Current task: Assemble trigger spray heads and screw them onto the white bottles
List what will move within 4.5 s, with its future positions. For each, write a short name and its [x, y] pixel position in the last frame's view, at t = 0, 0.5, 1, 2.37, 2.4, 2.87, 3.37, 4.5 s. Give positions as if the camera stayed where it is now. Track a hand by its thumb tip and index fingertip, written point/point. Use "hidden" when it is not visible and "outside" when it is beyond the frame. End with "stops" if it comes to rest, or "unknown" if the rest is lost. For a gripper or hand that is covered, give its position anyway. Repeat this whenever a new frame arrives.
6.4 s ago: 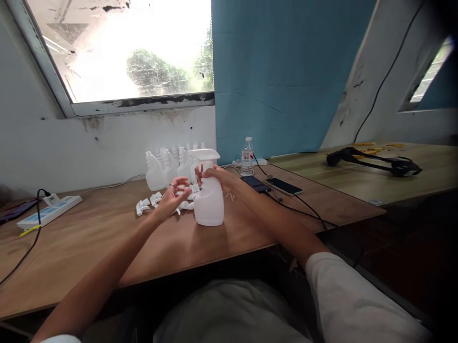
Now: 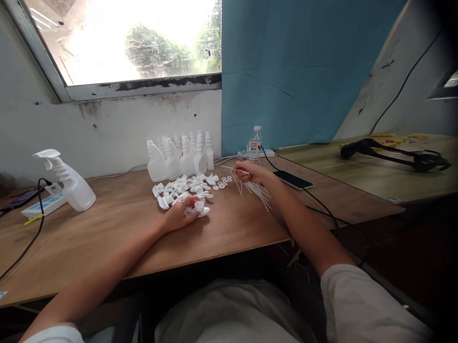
thin white dip tube: [235, 170] [213, 158] [207, 164] [194, 165] [194, 165] [196, 165] [178, 170] [190, 174]
left hand: [198, 214]/[199, 200] [197, 214]/[200, 200] [197, 214]/[200, 201] [198, 214]/[201, 201] [198, 214]/[201, 201] [197, 214]/[202, 202] [199, 214]/[202, 205] [158, 178]/[151, 174]
right hand: [233, 169]/[237, 172] [205, 185]/[206, 187] [202, 189]/[204, 192] [198, 198]/[201, 200] [198, 199]/[201, 201] [200, 199]/[203, 202] [199, 201]/[205, 204] [200, 218]/[198, 205]

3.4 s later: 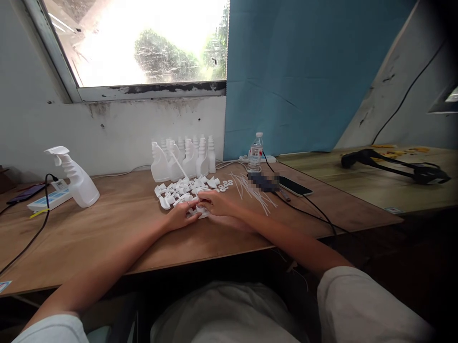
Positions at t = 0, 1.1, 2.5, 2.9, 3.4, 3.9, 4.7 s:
white plastic bottle: [159, 165] [161, 164] [154, 169] [156, 168] [187, 169] [214, 190] [210, 199]
white trigger spray head: [200, 210] [197, 211] [212, 186] [212, 186] [225, 149] [219, 139] [212, 152]
thin white dip tube: [182, 171] [192, 176] [190, 164] [190, 164] hidden hidden hidden
left hand: [200, 215]/[203, 207] [161, 179]/[155, 175] [150, 178]/[143, 175] [149, 177]/[144, 174] [173, 181]/[169, 172] [202, 208]/[198, 202] [212, 150]/[207, 149]
right hand: [200, 203]/[207, 206] [200, 220]/[199, 207] [215, 187]/[208, 182] [216, 186]/[208, 181] [231, 153]/[220, 158] [220, 146]/[213, 150] [208, 166]/[205, 163]

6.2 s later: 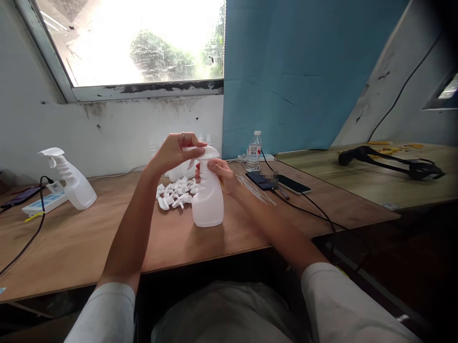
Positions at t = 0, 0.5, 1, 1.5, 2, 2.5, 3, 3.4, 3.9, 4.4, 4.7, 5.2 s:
white plastic bottle: [208, 199] [209, 198] [211, 200] [142, 157] [90, 183] [86, 186] stops
white trigger spray head: [209, 152] [209, 152] [207, 153] [137, 108] [71, 150] [63, 153] stops
left hand: [207, 151]/[197, 153] [204, 146]/[205, 146] [203, 211]/[205, 198] [139, 168]/[133, 164] [98, 189]/[83, 197] [95, 187]/[80, 194] [198, 205]/[201, 192] [203, 208]/[209, 200] [202, 205]/[202, 192] [202, 205]/[199, 202] stops
right hand: [208, 162]/[200, 168] [204, 171]/[198, 168] [200, 180]/[198, 173] [219, 163]/[213, 153] [221, 176]/[221, 174] [222, 178]/[222, 177] [222, 191]/[217, 189] [222, 189]/[220, 191] [211, 183]/[211, 185] [203, 200]/[202, 202] [202, 201]/[201, 202] [201, 196]/[198, 198]

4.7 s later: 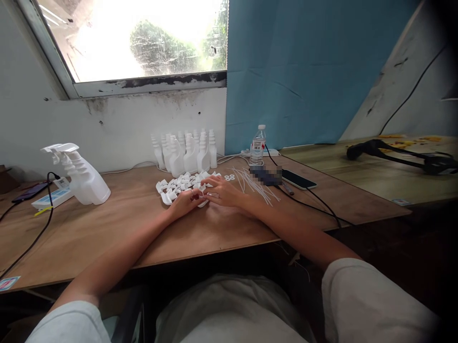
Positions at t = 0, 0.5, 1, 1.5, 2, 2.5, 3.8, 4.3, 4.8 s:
white trigger spray head: [203, 198] [203, 199] [205, 197] [205, 197] [205, 197] [205, 197] [204, 199] [203, 188] [215, 170]
thin white dip tube: hidden hidden hidden [243, 180] [218, 151] [215, 154] [200, 160] [185, 152] [184, 140]
left hand: [205, 200]/[203, 199] [205, 201]/[201, 196] [206, 201]/[205, 197] [205, 201]/[204, 190] [205, 201]/[204, 190] [206, 202]/[205, 190] [206, 201]/[201, 191] [203, 194]/[199, 184] [199, 173]/[197, 163]
right hand: [205, 196]/[204, 197] [204, 192]/[201, 194] [242, 187]/[241, 186] [231, 180]/[237, 185] [207, 183]/[208, 180] [205, 185]/[207, 184] [202, 190]/[203, 193] [210, 183]/[209, 178] [216, 171]/[213, 171]

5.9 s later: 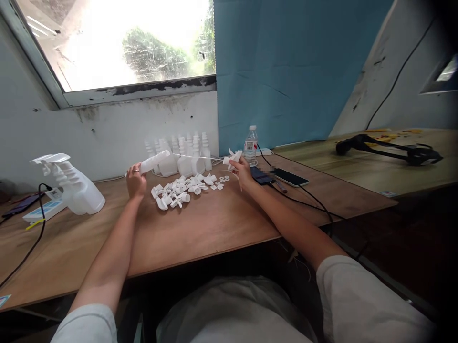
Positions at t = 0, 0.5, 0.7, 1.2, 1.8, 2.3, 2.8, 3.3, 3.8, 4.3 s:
white plastic bottle: [150, 164] [149, 167] [156, 166] [204, 172] [209, 184] stops
white trigger spray head: [233, 159] [230, 159] [228, 159] [218, 128] [206, 143] stops
left hand: [145, 173]/[142, 163] [145, 173]/[145, 164] [152, 173]/[154, 163] [198, 178]/[196, 167] [200, 174]/[199, 165] [206, 140]/[204, 137] [202, 140]/[200, 138] stops
right hand: [230, 161]/[231, 159] [228, 162]/[229, 161] [225, 163]/[227, 160] [219, 137]/[221, 132] [210, 152]/[205, 151] [207, 155]/[206, 151] stops

